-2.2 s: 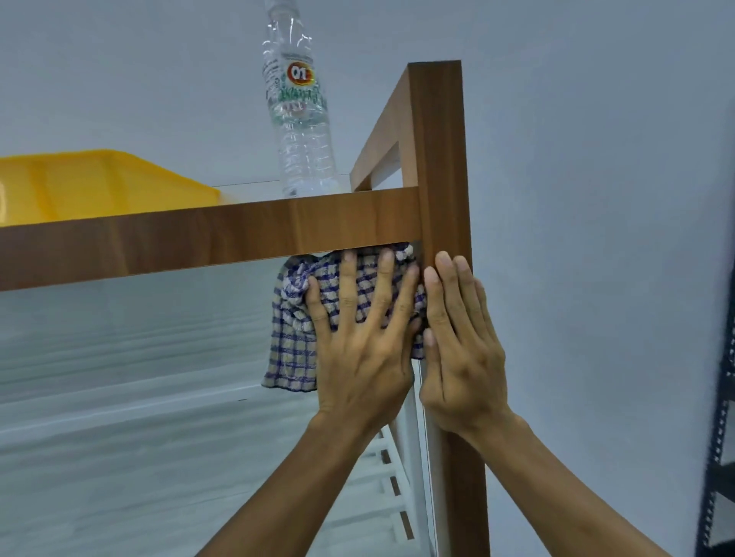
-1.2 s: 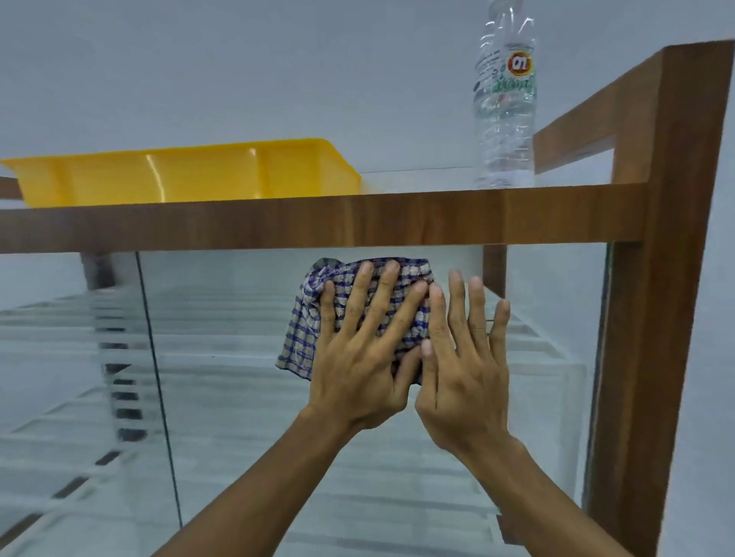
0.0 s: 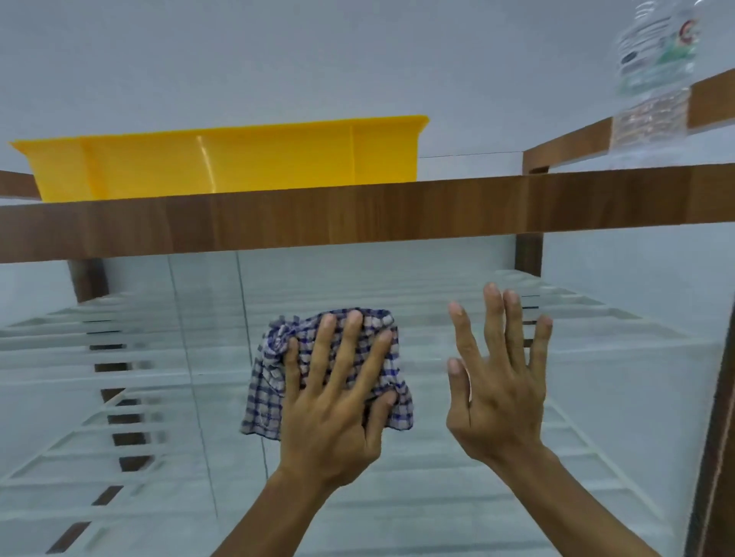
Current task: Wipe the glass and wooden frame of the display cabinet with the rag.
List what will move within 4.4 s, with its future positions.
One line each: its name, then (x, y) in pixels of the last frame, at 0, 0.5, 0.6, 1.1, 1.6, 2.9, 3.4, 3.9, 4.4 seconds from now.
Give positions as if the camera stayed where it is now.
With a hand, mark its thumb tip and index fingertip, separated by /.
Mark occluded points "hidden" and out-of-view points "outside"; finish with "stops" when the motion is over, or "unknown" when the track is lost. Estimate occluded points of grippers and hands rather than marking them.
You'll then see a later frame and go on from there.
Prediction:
blue and white checkered rag: (327, 370) (515, 325) (556, 343) (643, 356) (594, 361) (298, 402) (494, 385) (644, 385) (611, 404)
left hand: (386, 380)/(377, 325) (577, 332)/(565, 275) (622, 361)/(622, 302) (704, 378)/(718, 321) (663, 380)/(654, 325) (357, 404)/(335, 354) (544, 395)/(543, 343) (715, 406)/(725, 353) (677, 431)/(686, 377)
right hand: (456, 347)/(463, 295) (620, 343)/(626, 293) (655, 344)/(662, 292) outside (695, 371)/(713, 321) (397, 411)/(385, 363) (604, 394)/(610, 346) outside (712, 430)/(728, 386)

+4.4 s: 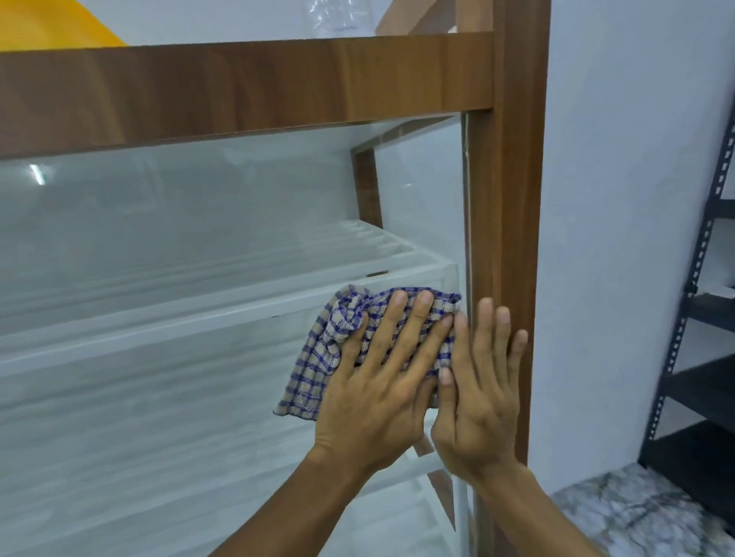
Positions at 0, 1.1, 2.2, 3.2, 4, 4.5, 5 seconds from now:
blue and white checkered rag: (370, 349) outside (326, 363) (321, 423) outside outside (215, 482)
left hand: (431, 364)/(433, 307) (62, 552)/(16, 505) (404, 378)/(395, 322) (386, 439)/(392, 395) outside outside/(39, 517) (292, 482)/(271, 441)
right hand: (455, 357)/(470, 309) (73, 498)/(62, 422) (434, 410)/(457, 345) (390, 445)/(406, 376) (23, 555)/(0, 495) outside/(94, 507) (331, 466)/(338, 414)

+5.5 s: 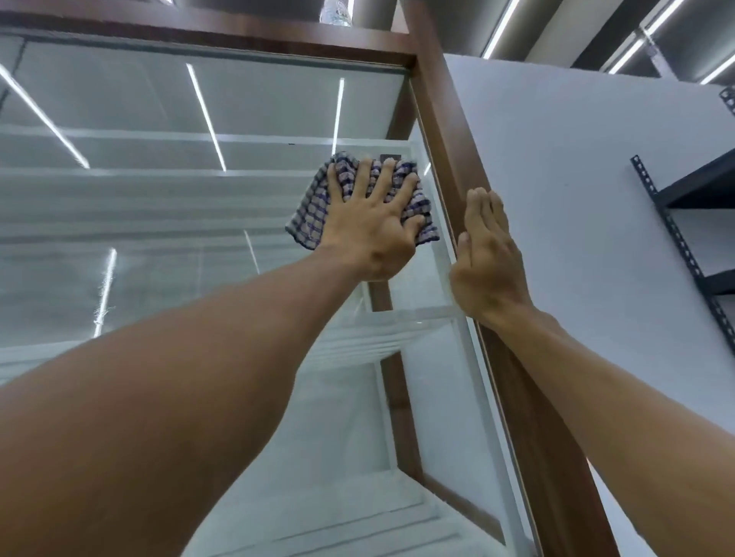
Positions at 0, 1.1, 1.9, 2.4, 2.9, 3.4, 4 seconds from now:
blue and white checkered rag: (361, 201) (173, 263) outside (225, 256) (408, 253) (351, 310) (122, 330)
left hand: (419, 209)/(413, 167) (239, 275)/(239, 217) (61, 352)/(75, 276) (292, 267)/(283, 209) (467, 270)/(456, 218) (409, 334)/(406, 271) (191, 347)/(190, 273)
right hand: (466, 233)/(474, 188) (272, 272)/(285, 217) (113, 308)/(126, 245) (325, 284)/(328, 231) (477, 295)/(485, 245) (434, 323)/(446, 273) (223, 330)/(241, 271)

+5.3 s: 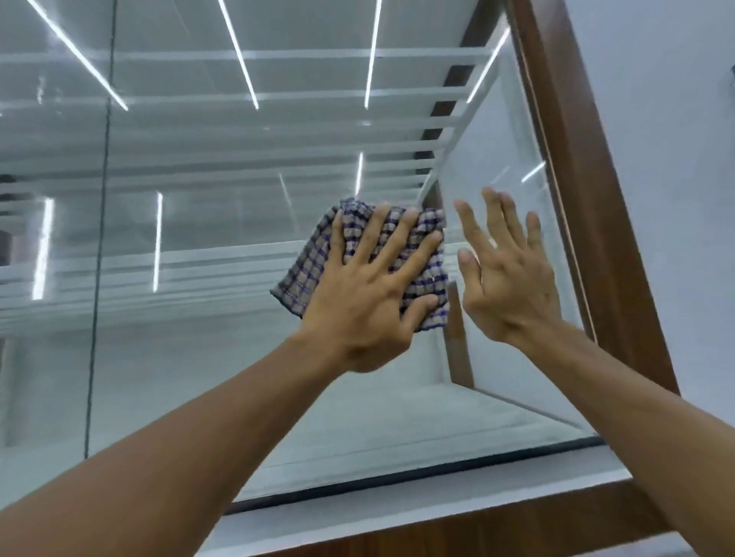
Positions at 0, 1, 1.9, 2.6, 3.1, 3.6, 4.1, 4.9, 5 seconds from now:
blue and white checkered rag: (367, 264) (349, 304) (218, 336) (509, 294) (526, 339) (507, 377) (435, 394) (20, 462) (18, 461)
left hand: (431, 291)/(429, 226) (404, 329)/(398, 263) (274, 352)/(260, 287) (566, 327)/(558, 267) (593, 382)/(591, 318) (565, 428)/(577, 361) (483, 439)/(496, 378) (114, 469)/(101, 385) (112, 471)/(94, 386)
right hand: (466, 249)/(465, 197) (426, 308)/(430, 258) (324, 347)/(323, 288) (588, 370)/(612, 313) (611, 443)/(649, 382) (614, 447)/(652, 392) (499, 473)/(532, 413) (194, 494)/(238, 395) (196, 497)/(238, 397)

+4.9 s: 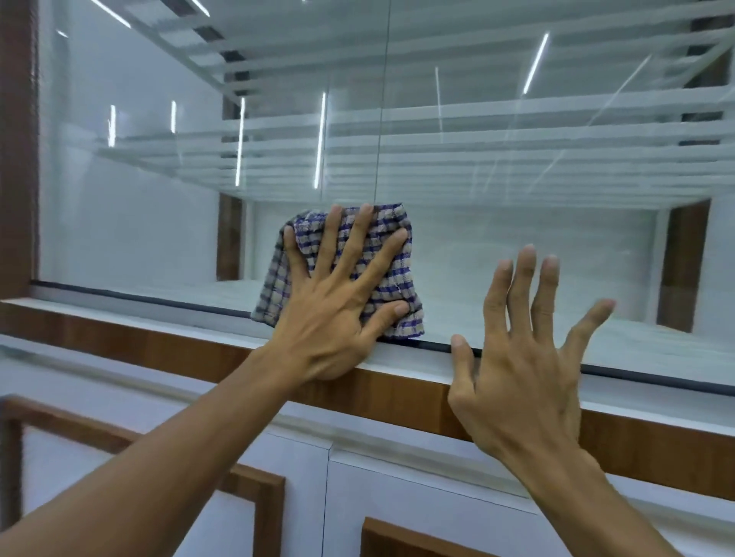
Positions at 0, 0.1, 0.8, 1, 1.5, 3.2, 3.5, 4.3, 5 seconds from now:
blue and white checkered rag: (342, 271) (340, 270) (414, 177) (465, 36) outside hidden outside outside outside
left hand: (401, 296)/(393, 225) (400, 297)/(385, 226) (475, 192)/(462, 118) (534, 43)/outside outside unknown
right hand: (464, 333)/(516, 258) (463, 337)/(516, 260) (497, 216)/(500, 139) (557, 65)/outside outside unknown

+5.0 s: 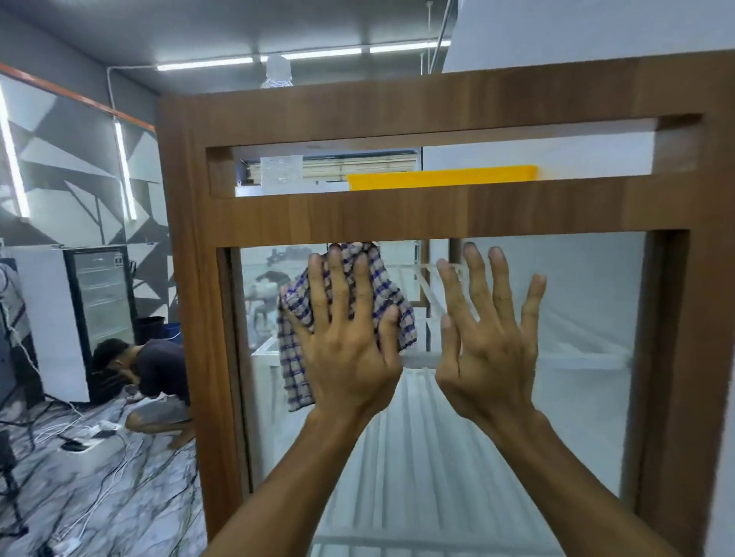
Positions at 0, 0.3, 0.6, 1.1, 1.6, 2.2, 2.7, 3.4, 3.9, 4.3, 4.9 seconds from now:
blue and white checkered rag: (342, 316) (439, 315) (553, 308) (543, 327) (291, 310) (367, 344) (571, 315) (363, 345) (281, 386) (389, 367) (579, 407)
left hand: (384, 302)/(350, 256) (488, 307)/(457, 254) (604, 316)/(589, 254) (594, 347)/(610, 293) (332, 311)/(314, 254) (414, 352)/(406, 300) (627, 335)/(628, 275) (406, 361)/(403, 304) (324, 392)/(297, 334) (446, 385)/(436, 330) (638, 454)/(653, 395)
right hand: (451, 309)/(453, 254) (566, 306)/(592, 252) (656, 332)/(692, 275) (642, 345)/(679, 292) (361, 323)/(357, 267) (479, 355)/(486, 304) (661, 398)/(681, 343) (448, 400)/(465, 343) (375, 408)/(378, 349) (458, 398)/(468, 349) (640, 469)/(683, 422)

